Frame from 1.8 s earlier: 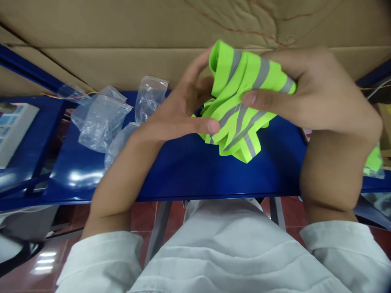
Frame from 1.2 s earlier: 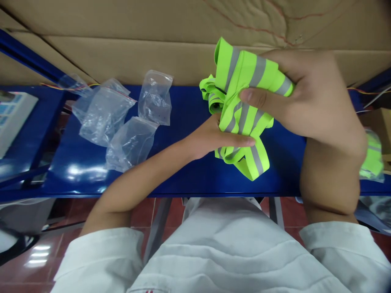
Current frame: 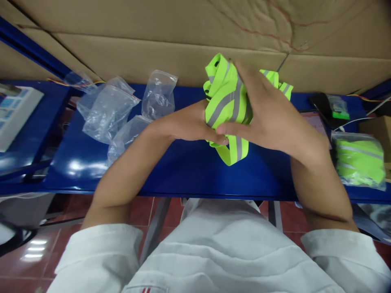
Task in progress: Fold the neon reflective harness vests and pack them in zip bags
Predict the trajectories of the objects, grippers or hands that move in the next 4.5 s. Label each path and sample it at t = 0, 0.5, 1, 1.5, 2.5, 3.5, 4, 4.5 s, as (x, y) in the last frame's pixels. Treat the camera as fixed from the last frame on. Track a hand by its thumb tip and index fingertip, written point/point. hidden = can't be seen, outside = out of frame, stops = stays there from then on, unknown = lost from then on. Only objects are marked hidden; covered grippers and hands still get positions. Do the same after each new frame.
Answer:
neon reflective harness vest: (228, 106) (233, 111) (248, 96) (251, 95) (268, 88) (259, 76) (259, 83) (245, 89)
left hand: (230, 144)/(231, 128) (244, 127)/(241, 118) (246, 140)/(249, 129) (259, 145)/(259, 133) (236, 133)/(229, 133) (213, 107)/(215, 102) (235, 114)/(242, 89) (250, 150)/(256, 141)
right hand: (214, 131)/(221, 67) (226, 107)/(235, 96) (243, 90)/(250, 68) (242, 89)/(257, 50) (272, 76)/(273, 66) (273, 64)/(261, 65) (263, 63)/(253, 72) (241, 81)/(238, 74)

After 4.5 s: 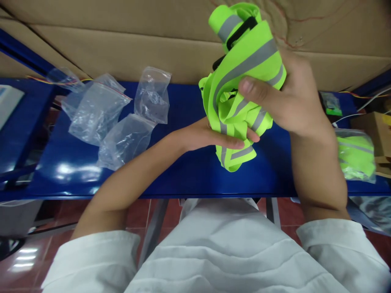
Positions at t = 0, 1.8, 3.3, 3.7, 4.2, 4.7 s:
neon reflective harness vest: (243, 85) (226, 82) (237, 75) (226, 94) (222, 94) (226, 94)
left hand: (249, 148)/(255, 138) (229, 117)/(227, 118) unknown
right hand: (239, 76)/(235, 69) (286, 21)/(234, 67) (245, 75)/(249, 45) (231, 92)/(237, 55) (224, 105)/(229, 52) (227, 89)/(231, 60)

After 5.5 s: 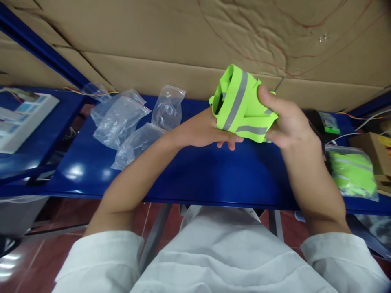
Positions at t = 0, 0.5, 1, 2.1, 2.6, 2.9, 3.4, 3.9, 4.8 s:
neon reflective harness vest: (241, 104) (234, 105) (230, 100) (230, 104) (220, 91) (208, 86) (204, 81) (219, 95) (241, 115)
left hand: (245, 143)/(239, 142) (247, 138)/(237, 138) (249, 135)/(237, 134) (245, 127)/(238, 84) (234, 86)/(234, 92) (217, 70)/(217, 75) (222, 81)/(207, 78) (233, 92)/(217, 86) (244, 118)/(228, 75)
right hand: (255, 88)/(235, 106) (250, 88)/(245, 94) (251, 91)/(233, 79) (256, 78)/(229, 104) (238, 90)/(224, 105) (223, 107)/(219, 112) (216, 119)/(210, 127) (219, 119)/(238, 88) (235, 118)/(228, 111)

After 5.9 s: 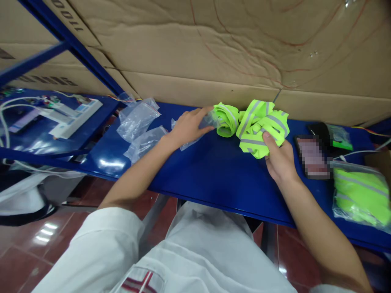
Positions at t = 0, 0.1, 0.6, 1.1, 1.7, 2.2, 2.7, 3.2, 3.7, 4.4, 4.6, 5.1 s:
neon reflective harness vest: (263, 135) (263, 133) (254, 139) (248, 143) (241, 144) (239, 144) (232, 148) (230, 149) (228, 151) (215, 159) (197, 161) (195, 174)
clear zip bag: (194, 129) (202, 137) (221, 160) (213, 163) (207, 161) (207, 163) (205, 164) (206, 165) (204, 163) (201, 162) (199, 162) (200, 172)
left hand: (212, 127)/(212, 108) (216, 138)/(219, 119) (235, 174)/(232, 135) (236, 170)/(227, 132) (233, 168)/(233, 133) (234, 168)/(237, 135) (231, 166)/(233, 133) (228, 166)/(234, 135) (229, 163)/(234, 134) (226, 167)/(238, 140) (227, 166)/(242, 141) (223, 172)/(234, 139)
right hand: (262, 132)/(261, 127) (265, 130)/(264, 126) (249, 139)/(251, 134) (239, 146)/(245, 142) (232, 149)/(248, 135) (230, 148)/(249, 138) (232, 155)/(237, 144) (233, 152)/(242, 150) (227, 159)/(241, 161) (230, 162)/(226, 150) (221, 176)/(214, 169) (219, 170)/(213, 169)

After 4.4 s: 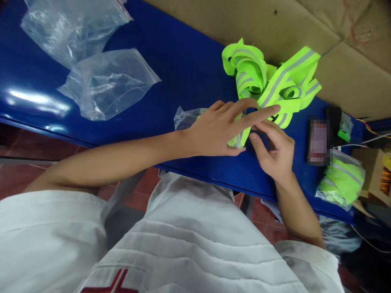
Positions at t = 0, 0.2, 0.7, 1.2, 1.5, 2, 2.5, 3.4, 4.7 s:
neon reflective harness vest: (229, 130) (205, 128) (201, 146) (219, 116) (220, 101) (219, 102) (223, 105) (223, 114) (218, 124)
clear zip bag: (208, 130) (207, 130) (209, 144) (229, 111) (228, 95) (226, 99) (229, 102) (227, 110) (222, 121)
left hand: (237, 142)/(273, 109) (240, 142)/(281, 112) (244, 152)/(272, 107) (234, 112)/(226, 116) (230, 101)/(225, 111) (221, 101)/(220, 106) (222, 105)/(223, 109) (226, 117)/(227, 123) (231, 135)/(235, 138)
right hand: (252, 138)/(249, 121) (244, 158)/(226, 145) (234, 146)/(224, 143) (246, 134)/(250, 133) (250, 134)/(251, 130) (245, 143)/(249, 141) (243, 142)/(247, 139) (238, 141)/(242, 140) (230, 143)/(234, 145)

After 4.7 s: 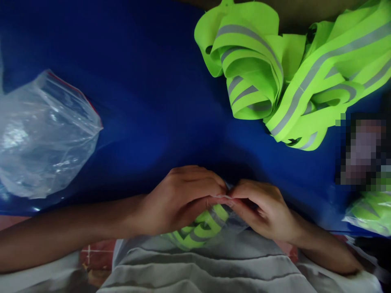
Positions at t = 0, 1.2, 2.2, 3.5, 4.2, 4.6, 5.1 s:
neon reflective harness vest: (199, 225) (197, 214) (162, 86) (92, 26) stops
clear zip bag: (205, 220) (206, 211) (148, 81) (71, 7) stops
neon reflective harness vest: (243, 61) (243, 61) (243, 61) (220, 152) (236, 144) (231, 150) (220, 152)
left hand: (227, 202)/(233, 208) (216, 166)/(221, 172) (187, 99)/(193, 74) (219, 179)/(215, 142) (185, 150)/(202, 119) (217, 184)/(260, 185) (227, 203)/(233, 156)
right hand: (227, 204)/(232, 207) (240, 196)/(260, 206) (269, 179)/(256, 158) (230, 194)/(272, 162) (306, 180)/(276, 132) (292, 185)/(253, 145) (253, 229)/(267, 137)

